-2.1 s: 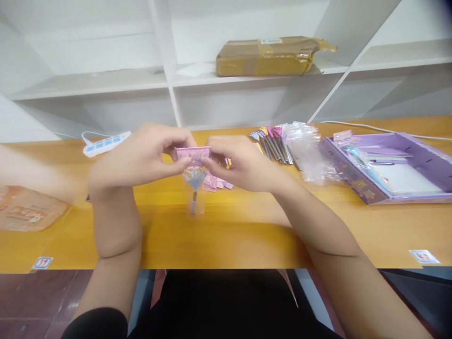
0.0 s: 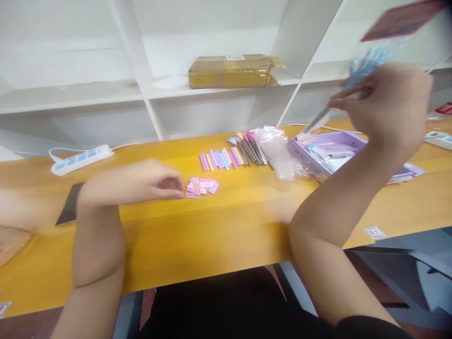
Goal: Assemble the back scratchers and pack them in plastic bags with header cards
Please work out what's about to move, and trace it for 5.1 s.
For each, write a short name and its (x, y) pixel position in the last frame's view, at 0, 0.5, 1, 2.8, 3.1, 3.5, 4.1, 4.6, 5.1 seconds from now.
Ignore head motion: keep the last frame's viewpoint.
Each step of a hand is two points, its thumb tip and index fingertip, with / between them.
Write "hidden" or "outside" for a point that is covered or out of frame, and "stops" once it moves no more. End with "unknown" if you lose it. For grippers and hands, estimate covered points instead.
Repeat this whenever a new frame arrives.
bagged blue back scratcher with pink header card: hidden (336, 142) (332, 171) stops
pink handle sleeve: (201, 162) (201, 162) (201, 162) (187, 160) (178, 147) (174, 116) (178, 116) (181, 113) (181, 116)
telescopic metal back scratcher with pink claw: hidden hidden hidden hidden (270, 104) (308, 60) (311, 61) (309, 66) (303, 66)
left hand: (183, 196)/(178, 198) (187, 190)/(182, 196) (188, 186)/(179, 192) (185, 162)/(182, 162) (169, 146)/(171, 150) (155, 113)/(154, 117) (156, 114)/(154, 114) (162, 121)/(156, 114) (156, 133)/(152, 122)
right hand: (330, 108)/(335, 105) (332, 147)/(334, 145) (315, 138)/(319, 137) unknown

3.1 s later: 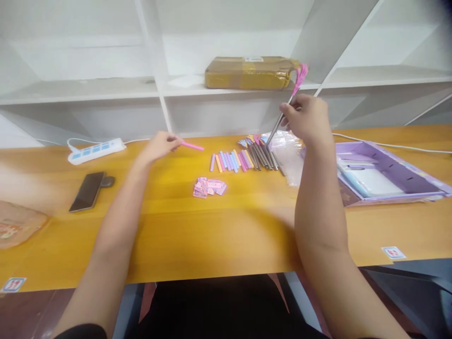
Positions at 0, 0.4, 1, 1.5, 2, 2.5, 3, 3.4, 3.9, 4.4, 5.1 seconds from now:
pink handle sleeve: (189, 145) (191, 113) (195, 113) (200, 109) (201, 113) (196, 115) (194, 115) (196, 118) (203, 121) (172, 99) (178, 108)
telescopic metal back scratcher with pink claw: (288, 106) (343, 60) (348, 62) (344, 67) (337, 67) (329, 72) (319, 77) (317, 83) (303, 92) (265, 83) (268, 93)
left hand: (180, 143)/(181, 147) (174, 108)/(171, 113) (176, 109)/(173, 109) (182, 117)/(175, 109) (177, 128)/(172, 118) (173, 133)/(166, 122) (174, 132)/(167, 124) (174, 138)/(166, 124) (187, 143)/(175, 127) (148, 104)/(143, 107) (156, 97)/(147, 116)
right hand: (280, 109)/(285, 115) (321, 54)/(315, 80) (353, 35)/(328, 73) (356, 44)/(330, 75) (344, 51)/(316, 69) (336, 54)/(306, 73) (322, 55)/(298, 80) (306, 67)/(281, 89) (284, 81)/(260, 101) (297, 69)/(301, 78) (318, 67)/(306, 89)

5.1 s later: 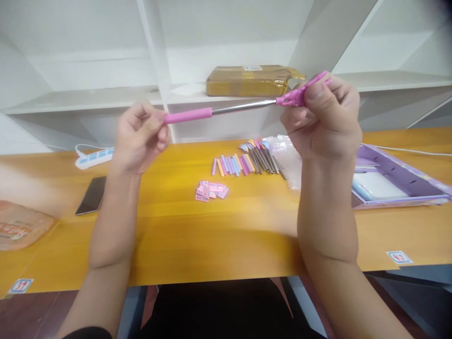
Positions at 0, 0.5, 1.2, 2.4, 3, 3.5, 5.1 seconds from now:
pink handle sleeve: (182, 117) (183, 140) (179, 142) (168, 146) hidden hidden (103, 121)
telescopic metal back scratcher with pink claw: (265, 103) (240, 119) (221, 133) (201, 137) (209, 137) (223, 109) (237, 106)
left hand: (162, 107)/(153, 124) (189, 142)/(177, 155) (165, 138)/(171, 155) (158, 152)/(158, 161) (167, 142)/(173, 151) (112, 120)/(112, 133) (100, 122)/(106, 125)
right hand: (308, 80)/(300, 98) (272, 92)/(272, 110) (243, 121)/(251, 130) (217, 140)/(225, 119) (222, 132)/(217, 137) (295, 95)/(293, 99) (343, 106)/(328, 96)

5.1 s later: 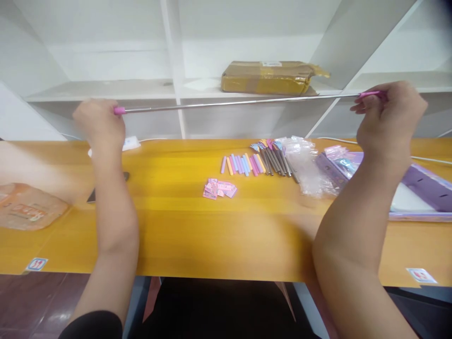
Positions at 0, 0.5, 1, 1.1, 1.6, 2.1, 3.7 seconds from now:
pink handle sleeve: (117, 111) (152, 122) (183, 131) (189, 133) (186, 131) (173, 126) (117, 114)
telescopic metal back scratcher with pink claw: (254, 102) (250, 106) (218, 133) (217, 134) (218, 134) (219, 132) (274, 94)
right hand: (372, 107)/(355, 95) (326, 104)/(309, 107) (234, 133)/(226, 135) (233, 134)/(225, 136) (231, 136)/(228, 139) (232, 133)/(230, 137) unknown

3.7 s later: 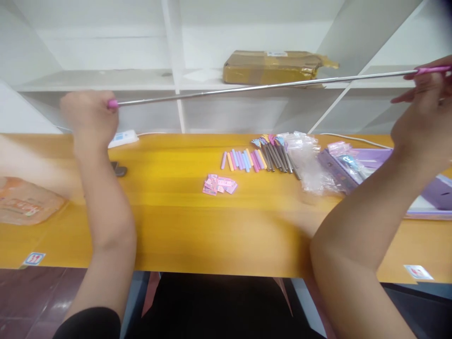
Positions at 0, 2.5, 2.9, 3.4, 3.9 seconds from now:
pink handle sleeve: (112, 105) (129, 106) (151, 110) (185, 130) (184, 130)
telescopic metal back scratcher with pink claw: (279, 86) (264, 79) (260, 86) (223, 124) (224, 125)
left hand: (109, 107)/(114, 110) (122, 107)/(130, 117) (140, 113)/(151, 124) (173, 134)/(180, 145) (171, 135)/(176, 147)

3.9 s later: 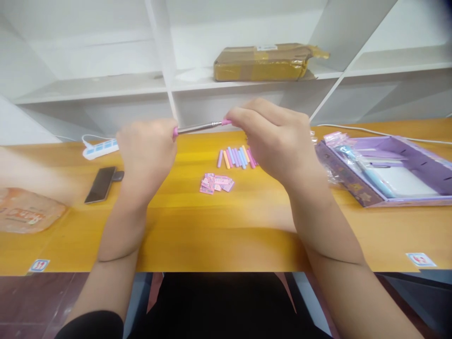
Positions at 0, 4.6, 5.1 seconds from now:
pink handle sleeve: (174, 132) (82, 107) (153, 116)
telescopic metal back scratcher with pink claw: (212, 125) (264, 64) (229, 97)
left hand: (162, 138)/(167, 149) (84, 105)/(99, 109) (142, 120)/(148, 126)

